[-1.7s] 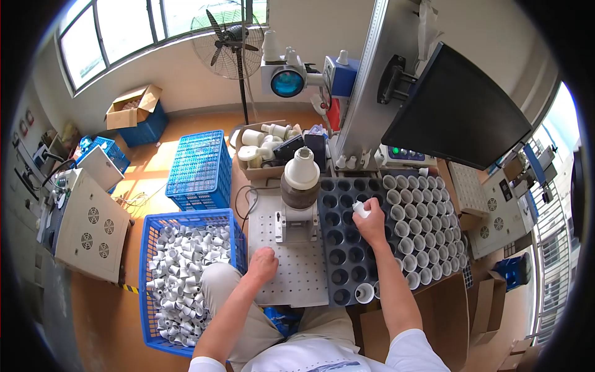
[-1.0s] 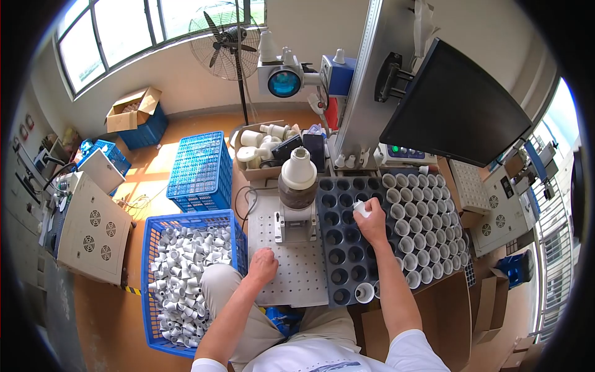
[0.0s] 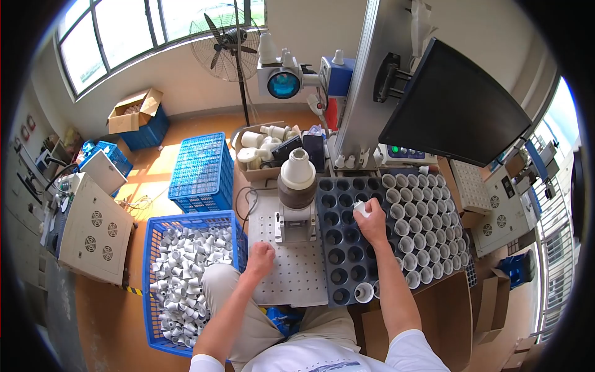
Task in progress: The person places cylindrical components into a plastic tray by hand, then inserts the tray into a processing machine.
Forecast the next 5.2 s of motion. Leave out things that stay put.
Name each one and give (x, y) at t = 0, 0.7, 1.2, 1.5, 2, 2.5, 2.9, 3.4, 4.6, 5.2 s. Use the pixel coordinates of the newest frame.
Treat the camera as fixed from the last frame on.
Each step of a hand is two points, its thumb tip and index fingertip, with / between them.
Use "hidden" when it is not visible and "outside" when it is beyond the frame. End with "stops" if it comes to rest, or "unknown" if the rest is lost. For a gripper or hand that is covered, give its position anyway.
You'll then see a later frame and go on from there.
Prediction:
white plastic lamp cup: (298, 159) (200, 210) hidden hidden hidden hidden hidden hidden hidden hidden
white plastic lamp cup: (362, 208) (298, 161) (299, 160) (299, 160) (299, 160) (299, 160) (299, 160) (299, 160) (299, 160) (198, 203)
white plastic lamp cup: hidden hidden hidden (396, 264) (384, 232) (359, 205) (361, 206) (361, 206) (361, 206) (298, 161)
left hand: (268, 255)/(270, 255) (192, 207)/(203, 207) (170, 248)/(175, 246) (268, 249)/(272, 249) (278, 254)/(277, 256) (282, 255)/(279, 257) (283, 255)/(279, 256) (283, 255)/(279, 257) (274, 250)/(276, 251) (190, 199)/(202, 200)
right hand: (357, 211)/(368, 211) (292, 169)/(314, 179) (350, 214)/(357, 211) (396, 272)/(398, 253) (384, 238)/(388, 223) (356, 209)/(366, 207) (356, 208)/(367, 208) (357, 209)/(369, 209) (357, 208)/(369, 209) (292, 172)/(313, 177)

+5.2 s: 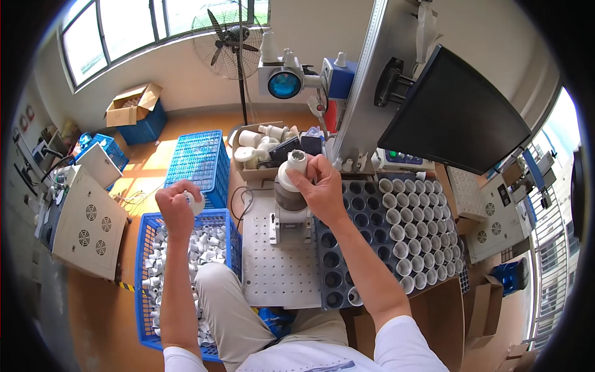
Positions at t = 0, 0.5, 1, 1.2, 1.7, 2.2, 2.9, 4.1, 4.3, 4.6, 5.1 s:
white plastic lamp cup: (297, 163) (297, 164) (297, 164) (297, 164) (297, 164) (297, 164) (297, 164) (181, 204) hidden hidden hidden
white plastic lamp cup: (355, 297) (355, 297) (362, 250) (359, 208) (360, 210) (360, 210) (360, 209) (297, 163) stops
white plastic lamp cup: (374, 292) (374, 292) (374, 292) (374, 292) (374, 292) (374, 292) (374, 292) (374, 292) (374, 292) (374, 292) (372, 265)
left hand: (185, 198)/(197, 200) (167, 250)/(173, 246) (264, 261)/(269, 261) (269, 260)/(269, 264) (275, 256)/(273, 255) (272, 258)/(269, 258) (271, 259)/(268, 260) (174, 199)/(186, 197) (146, 246)/(152, 246) (138, 263)/(143, 260) (260, 254)/(263, 255)
right hand: (290, 174)/(311, 179) (357, 263)/(357, 237) (367, 259)/(370, 244) (356, 214)/(369, 210) (357, 209)/(366, 212) (356, 215)/(370, 215) (355, 213)/(369, 215) (290, 173)/(308, 182) (290, 178)/(300, 177) (377, 259)/(380, 238) (374, 276)/(375, 260)

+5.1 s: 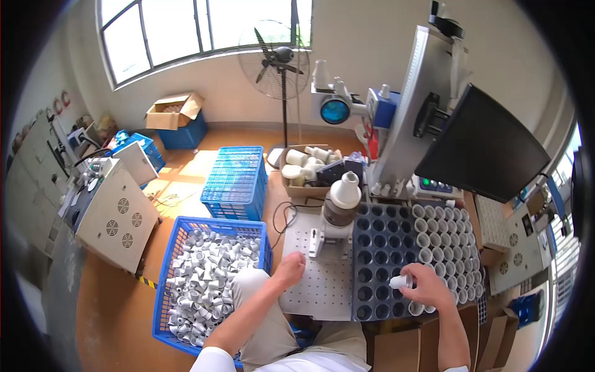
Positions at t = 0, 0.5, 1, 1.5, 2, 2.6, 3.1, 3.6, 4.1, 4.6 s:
white plastic lamp cup: (402, 282) (385, 230) (386, 230) (385, 229) (385, 229) (392, 222) (370, 182) (348, 184) stops
white plastic lamp cup: (416, 308) (416, 308) (416, 308) (416, 308) (416, 308) (416, 308) (416, 308) (416, 308) (417, 306) (382, 222)
left hand: (300, 265)/(302, 266) (302, 270)/(300, 268) (303, 269)/(300, 269) (303, 270)/(300, 269) (292, 257)/(293, 262) (287, 182)/(296, 184) (337, 173)/(346, 182) (163, 271)/(166, 273) (225, 257)/(231, 250) (313, 275)/(313, 277)
right hand: (404, 290)/(406, 275) (380, 234)/(392, 233) (381, 233)/(393, 233) (381, 233)/(393, 234) (381, 233)/(393, 234) (390, 221)/(400, 228) (369, 183)/(383, 194) (393, 243)/(397, 232) (419, 315)/(415, 300) (378, 226)/(390, 226)

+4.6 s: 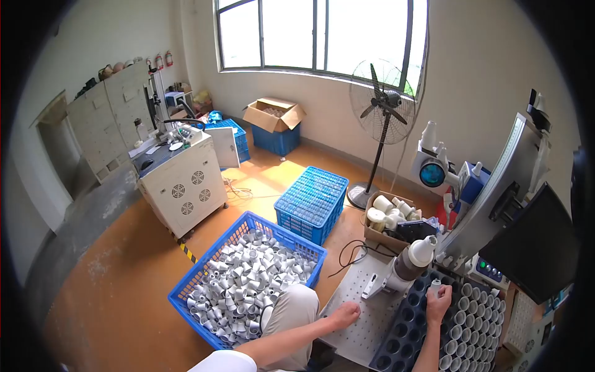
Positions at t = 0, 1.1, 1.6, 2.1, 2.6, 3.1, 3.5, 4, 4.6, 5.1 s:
white plastic lamp cup: (427, 246) (427, 246) (427, 246) (427, 246) (427, 246) (267, 244) hidden hidden hidden hidden
white plastic lamp cup: (435, 288) (435, 289) (434, 289) (435, 289) (458, 271) (428, 246) stops
white plastic lamp cup: (467, 289) (467, 289) (467, 289) (467, 289) (467, 289) (467, 289) (466, 287) (452, 276) (435, 287) (434, 288)
left hand: (358, 314)/(356, 315) (357, 318)/(356, 317) (357, 318)/(356, 318) (356, 310)/(357, 311) (417, 229)/(427, 225) (260, 233)/(266, 235) (217, 293)/(217, 296) (347, 310)/(357, 305) (347, 329)/(352, 327) (348, 329)/(351, 328)
right hand: (431, 291)/(440, 294) (431, 291)/(438, 296) (431, 291)/(438, 296) (431, 290)/(438, 295) (458, 271)/(460, 278) (424, 256)/(429, 254) (460, 290)/(472, 277) (451, 277)/(458, 273) (432, 287)/(440, 293) (432, 288)/(439, 293)

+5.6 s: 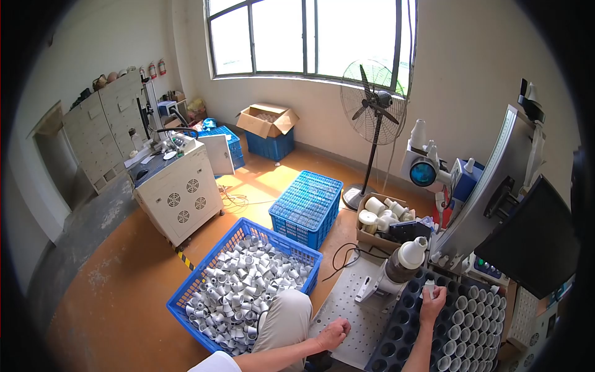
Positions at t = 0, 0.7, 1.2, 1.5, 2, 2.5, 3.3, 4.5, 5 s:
white plastic lamp cup: (418, 246) (418, 246) (417, 249) (284, 243) hidden hidden hidden hidden hidden
white plastic lamp cup: (430, 289) (431, 288) (439, 248) (417, 247) stops
white plastic lamp cup: (462, 302) (462, 302) (462, 302) (462, 302) (458, 296) (454, 290) (433, 291) stops
left hand: (342, 333)/(345, 331) (344, 314)/(354, 310) (416, 237)/(424, 244) (276, 233)/(282, 230) (323, 305)/(329, 304) (334, 311)/(330, 310) stops
right hand: (427, 289)/(435, 294) (427, 288)/(434, 294) (440, 247)/(447, 257) (410, 255)/(418, 263) (454, 295)/(464, 285) (454, 293)/(460, 282) (430, 294)/(437, 298) stops

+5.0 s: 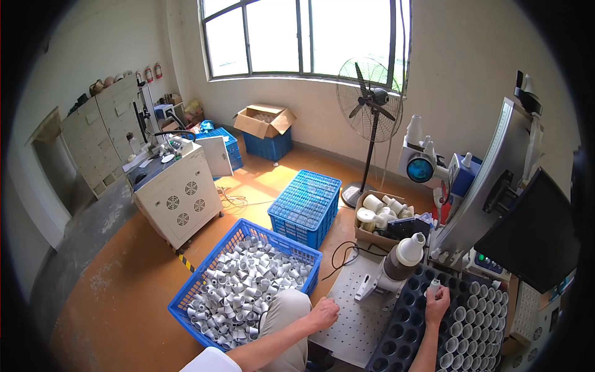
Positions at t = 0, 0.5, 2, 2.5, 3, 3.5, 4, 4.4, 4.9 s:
white plastic lamp cup: (434, 288) (453, 259) (416, 244) stops
white plastic lamp cup: (459, 313) (459, 313) (446, 290) (434, 292) stops
left hand: (336, 313)/(332, 313) (406, 227)/(414, 225) (341, 319)/(338, 318) (342, 320)/(338, 319) (342, 320)/(338, 319) (342, 320)/(338, 320) (342, 320)/(338, 320) (342, 320)/(338, 320) (338, 293)/(344, 293)
right hand: (430, 290)/(437, 296) (453, 262)/(456, 265) (447, 297)/(454, 290) (430, 294)/(438, 297) stops

